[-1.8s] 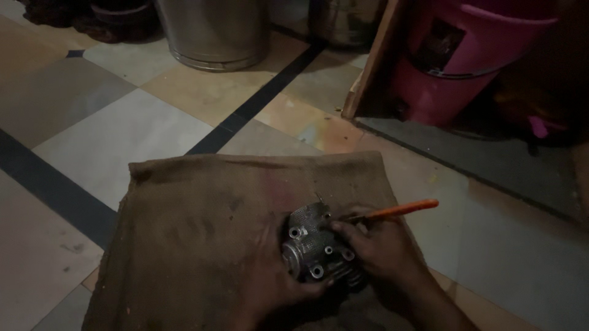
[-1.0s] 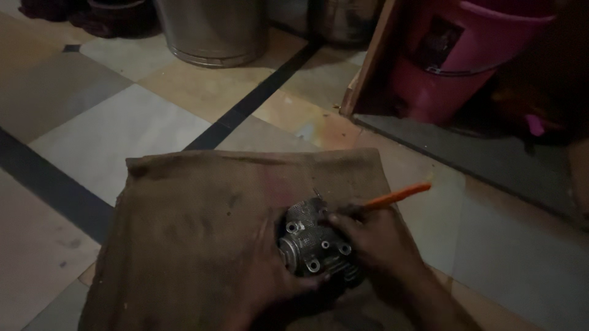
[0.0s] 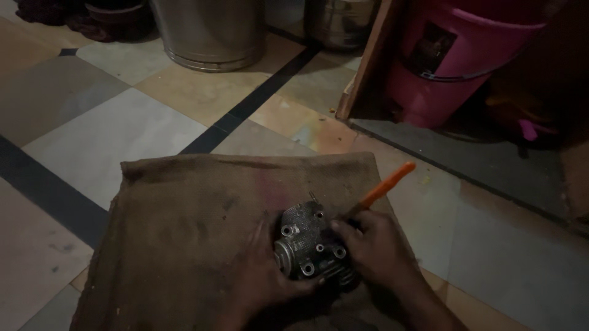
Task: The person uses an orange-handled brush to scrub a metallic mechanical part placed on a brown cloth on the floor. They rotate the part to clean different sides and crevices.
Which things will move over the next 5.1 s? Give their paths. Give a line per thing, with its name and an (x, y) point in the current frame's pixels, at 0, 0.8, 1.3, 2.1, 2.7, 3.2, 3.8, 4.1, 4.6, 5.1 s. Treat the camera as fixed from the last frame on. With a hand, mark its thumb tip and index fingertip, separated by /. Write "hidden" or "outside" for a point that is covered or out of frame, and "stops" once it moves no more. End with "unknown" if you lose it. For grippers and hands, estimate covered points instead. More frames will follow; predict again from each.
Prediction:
orange-handled cleaning tool: (372, 198) (370, 198) (362, 196) (366, 202) (361, 197) (362, 196) (377, 214) (357, 196) (348, 193) (352, 189)
right hand: (333, 226)/(335, 231) (326, 227)/(325, 228) (327, 222)/(325, 222) (330, 233)/(327, 235) (329, 228)/(325, 227) (324, 228)/(323, 232) (326, 237)/(332, 231) (315, 231)/(315, 229) (312, 222)/(309, 215) (314, 225)/(312, 218)

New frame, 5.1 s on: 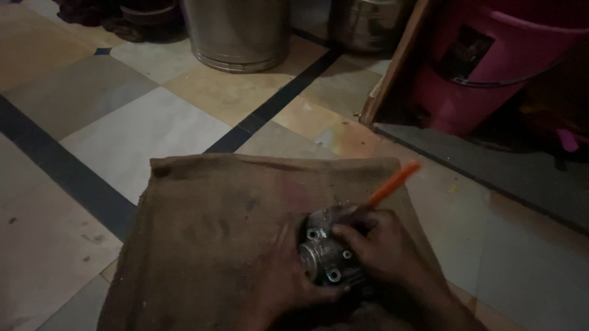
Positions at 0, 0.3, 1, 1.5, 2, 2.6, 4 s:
orange-handled cleaning tool: (377, 197) (377, 201) (384, 191) (367, 187) (386, 195) (376, 191) (368, 200)

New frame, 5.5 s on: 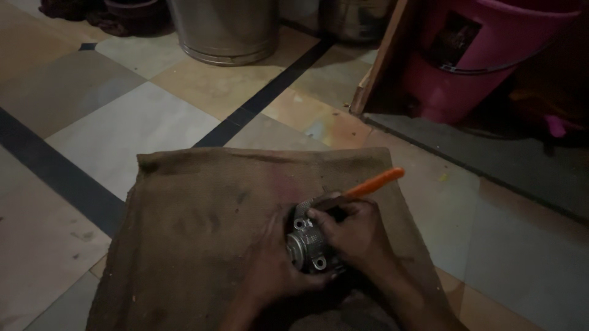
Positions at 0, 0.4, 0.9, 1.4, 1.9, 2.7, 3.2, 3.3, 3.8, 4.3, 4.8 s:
orange-handled cleaning tool: (356, 191) (360, 181) (427, 172) (381, 236) (376, 246) (404, 208) (390, 195) (390, 191) (399, 185) (401, 184) (404, 183)
metal engine cylinder head: (313, 244) (318, 242) (320, 244) (284, 231) (296, 236) (323, 240) (315, 243) (316, 244) stops
left hand: (330, 276)/(288, 200) (328, 277)/(288, 204) (322, 279)/(289, 206) (280, 260)/(257, 202) (296, 268)/(269, 207) (317, 273)/(306, 203) (303, 272)/(296, 206) stops
right hand: (316, 212)/(317, 206) (320, 210)/(321, 206) (371, 192)/(376, 194) (385, 212)/(393, 219) (367, 199)/(361, 207) (356, 232)/(340, 215) (355, 228)/(328, 215) (359, 231)/(327, 219) (350, 231)/(334, 220) (350, 235)/(332, 218) (346, 231)/(334, 222)

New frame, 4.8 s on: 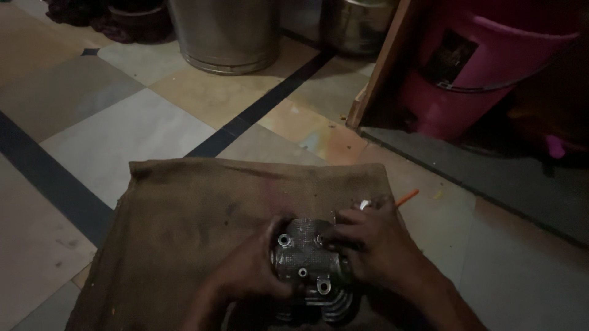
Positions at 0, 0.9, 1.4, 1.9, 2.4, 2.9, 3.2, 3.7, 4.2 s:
orange-handled cleaning tool: (398, 202) (415, 244) (416, 247) (418, 238) (417, 231) (420, 239) (419, 237) (415, 225) (421, 242)
left hand: (292, 293)/(290, 217) (305, 289)/(296, 220) (306, 289)/(299, 223) (308, 287)/(301, 222) (310, 285)/(302, 222) (314, 288)/(303, 220) stops
right hand: (336, 250)/(324, 239) (337, 237)/(337, 226) (335, 239)/(334, 227) (333, 246)/(328, 229) (335, 243)/(329, 226) (339, 249)/(326, 226) (338, 247)/(330, 225) (343, 249)/(330, 225) (340, 255)/(325, 227)

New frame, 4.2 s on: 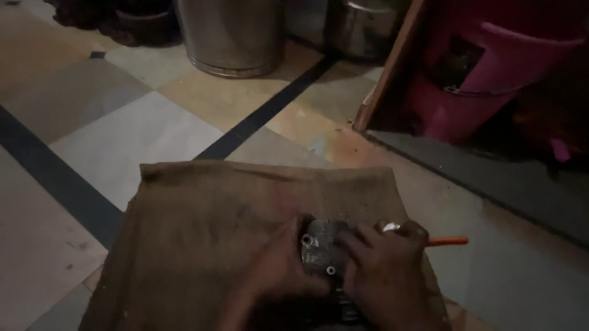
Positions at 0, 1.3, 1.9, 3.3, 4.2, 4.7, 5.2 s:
orange-handled cleaning tool: (433, 242) (438, 237) (436, 229) (426, 224) (425, 226) (421, 230) (428, 247)
right hand: (350, 254)/(336, 226) (356, 257)/(340, 229) (358, 251)/(347, 236) (351, 230)/(346, 219) (362, 258)/(340, 230) (352, 257)/(339, 232) (350, 255)/(337, 234)

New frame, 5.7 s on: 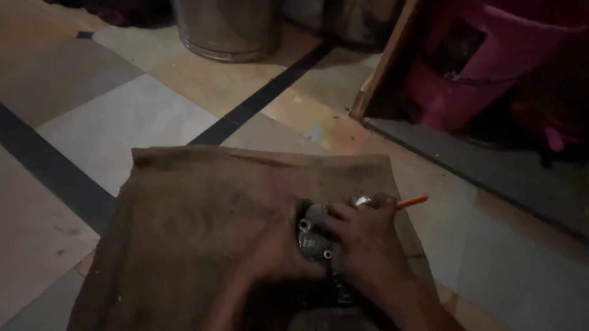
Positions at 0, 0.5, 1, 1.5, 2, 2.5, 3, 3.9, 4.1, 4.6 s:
orange-handled cleaning tool: (400, 204) (401, 195) (412, 201) (415, 201) (397, 198) (407, 202) (409, 209) (449, 259) (487, 267) (411, 269)
right hand: (341, 244)/(316, 214) (336, 248)/(317, 222) (334, 249)/(318, 223) (335, 249)/(318, 223) (336, 249)/(321, 226) (336, 253)/(323, 228) (334, 246)/(325, 232) (438, 197)/(429, 186) (445, 215)/(433, 189) (347, 238)/(348, 234)

